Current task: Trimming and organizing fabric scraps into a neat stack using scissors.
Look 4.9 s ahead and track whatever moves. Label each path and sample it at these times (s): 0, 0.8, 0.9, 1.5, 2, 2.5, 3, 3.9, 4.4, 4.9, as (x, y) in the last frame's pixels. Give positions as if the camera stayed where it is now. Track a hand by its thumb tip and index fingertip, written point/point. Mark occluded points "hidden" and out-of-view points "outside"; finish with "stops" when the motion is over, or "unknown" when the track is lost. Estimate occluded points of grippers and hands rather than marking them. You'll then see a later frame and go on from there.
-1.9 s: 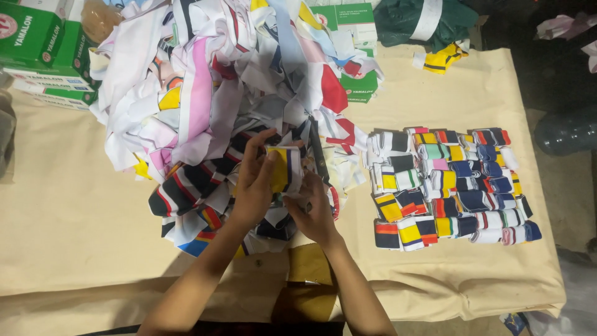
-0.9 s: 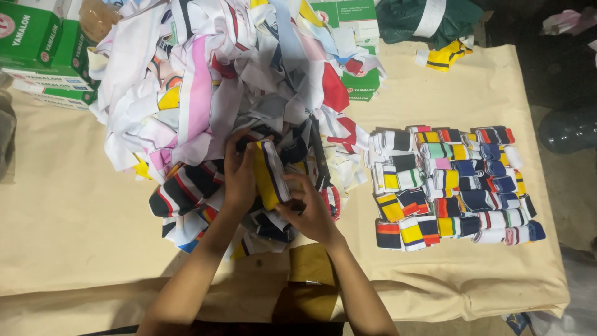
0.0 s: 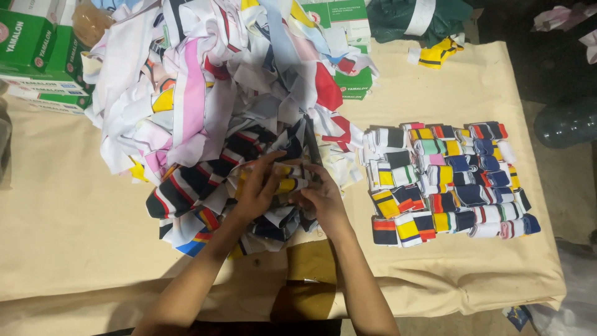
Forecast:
yellow and white fabric strip with navy stripe: (290, 180) (289, 181) (291, 185) (288, 189) (291, 191) (288, 190) (290, 191) (286, 192) (277, 175) (277, 181)
left hand: (277, 169)/(284, 152) (283, 176)/(278, 137) (286, 184)/(286, 147) (293, 181)/(298, 166) (286, 170)/(293, 163) (277, 186)/(290, 145) (282, 190)/(288, 146) (278, 178)/(278, 141) (237, 154)/(213, 126) (232, 149)/(203, 129)
right hand: (304, 191)/(306, 167) (297, 181)/(311, 162) (296, 182)/(307, 162) (301, 180)/(299, 177) (301, 181)/(299, 176) (293, 180)/(290, 176) (296, 181)/(296, 176) (295, 180)/(294, 177) (324, 191)/(325, 193) (310, 195)/(316, 188)

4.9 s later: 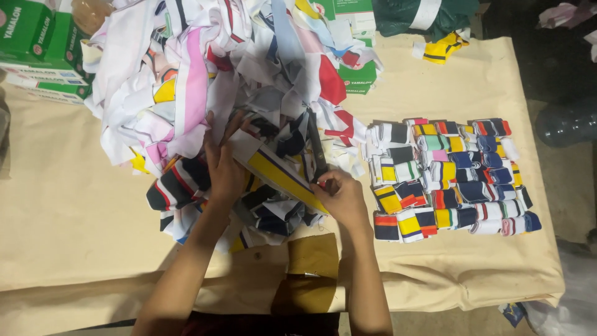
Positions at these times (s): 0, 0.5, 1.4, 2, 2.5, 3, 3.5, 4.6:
yellow and white fabric strip with navy stripe: (278, 174) (283, 175) (263, 162) (262, 156) (267, 162) (263, 161) (262, 160) (316, 187)
left hand: (233, 141)/(204, 120) (233, 145)/(204, 123) (210, 135)/(173, 93) (201, 132)/(162, 92) (209, 137)/(175, 99) (203, 138)/(167, 99) (203, 138)/(166, 99) (313, 192)/(326, 169)
right hand: (311, 189)/(317, 182) (333, 178)/(338, 177) (314, 200)/(310, 180) (308, 185)/(319, 175) (314, 183)/(320, 175) (318, 183)/(324, 173) (317, 183)/(328, 169) (315, 181)/(317, 170)

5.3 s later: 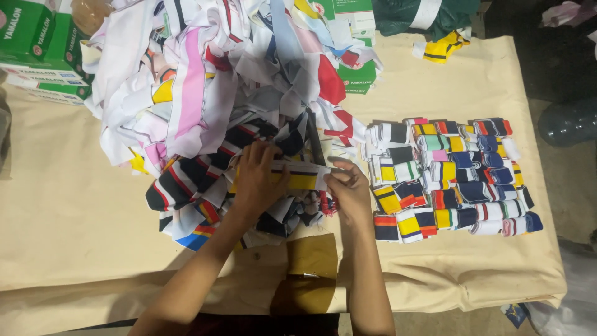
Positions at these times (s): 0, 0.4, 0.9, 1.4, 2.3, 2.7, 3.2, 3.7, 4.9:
left hand: (284, 172)/(280, 156) (285, 179)/(270, 171) (302, 178)/(295, 158) (305, 177)/(299, 163) (302, 176)/(308, 167) (305, 181)/(312, 168) (305, 187)/(309, 166) (303, 187)/(308, 167) (301, 179)/(300, 164)
right hand: (325, 178)/(333, 163) (330, 178)/(338, 165) (327, 176)/(335, 164) (310, 181)/(317, 169) (320, 179)/(325, 169) (313, 178)/(320, 168) (307, 179)/(315, 174) (300, 179)/(305, 175) (319, 175)/(325, 164)

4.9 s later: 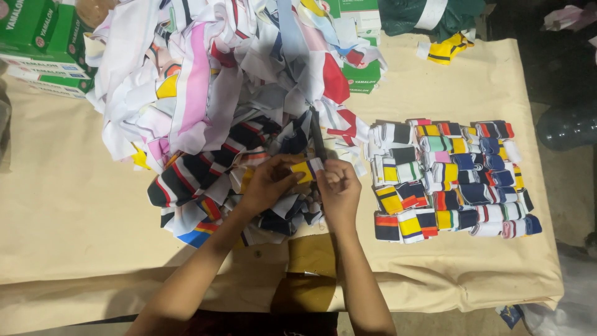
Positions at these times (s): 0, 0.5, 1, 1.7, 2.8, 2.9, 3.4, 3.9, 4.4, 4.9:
yellow and white fabric strip with navy stripe: (307, 171) (304, 170) (354, 171) (432, 189) (426, 184) (424, 186) stops
yellow fabric strip with black stripe: (248, 179) (248, 179) (248, 179) (248, 179) (248, 179) (248, 179) (248, 179) (266, 173) (289, 174) (317, 175)
left hand: (303, 177)/(302, 161) (306, 177)/(303, 169) (321, 179)/(322, 186) (405, 207)/(408, 195) (402, 208)/(411, 197) (402, 208)/(415, 196) (345, 181)/(348, 171) (282, 184)/(283, 160) (276, 177)/(282, 169) (274, 168)/(276, 165)
right hand: (321, 173)/(327, 162) (313, 174)/(317, 164) (354, 176)/(362, 169) (437, 200)/(444, 201) (430, 196)/(431, 194) (424, 195)/(424, 194) (372, 182)/(369, 176) (288, 181)/(296, 175) (306, 165)/(301, 171) (359, 156)/(347, 167)

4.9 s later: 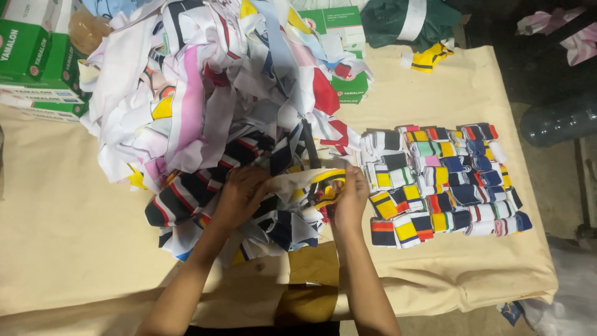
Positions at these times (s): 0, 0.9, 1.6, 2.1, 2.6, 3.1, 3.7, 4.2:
yellow fabric strip with black stripe: (312, 185) (307, 210) (297, 214) (294, 208) (300, 205) (301, 195) (311, 178) (281, 166)
left hand: (271, 180)/(273, 177) (274, 188)/(291, 218) (289, 183)/(308, 209) (303, 155)/(306, 181) (291, 163)/(306, 195) (296, 185)/(285, 218) (311, 162)/(308, 197) (265, 111)/(279, 123)
right hand: (352, 165)/(342, 176) (325, 174)/(306, 178) (304, 210)/(278, 200) (294, 198)/(284, 216) (304, 199)/(286, 215) (294, 193)/(293, 195) (289, 207)/(286, 211) (304, 186)/(304, 211)

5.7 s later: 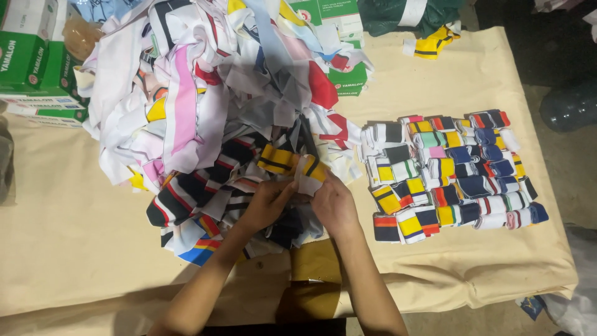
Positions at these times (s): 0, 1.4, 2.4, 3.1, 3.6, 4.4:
yellow fabric strip with black stripe: (298, 168) (286, 164) (284, 164) (285, 164) (287, 166) (314, 176)
left hand: (302, 175)/(291, 207) (282, 177)/(298, 184) (284, 191)/(295, 176) (286, 191)/(296, 169) (287, 189)/(287, 156) (268, 170)/(264, 145)
right hand: (323, 167)/(309, 167) (305, 185)/(307, 160) (295, 177)/(294, 187) (293, 179)/(294, 188) (299, 180)/(295, 184) (371, 186)/(357, 160)

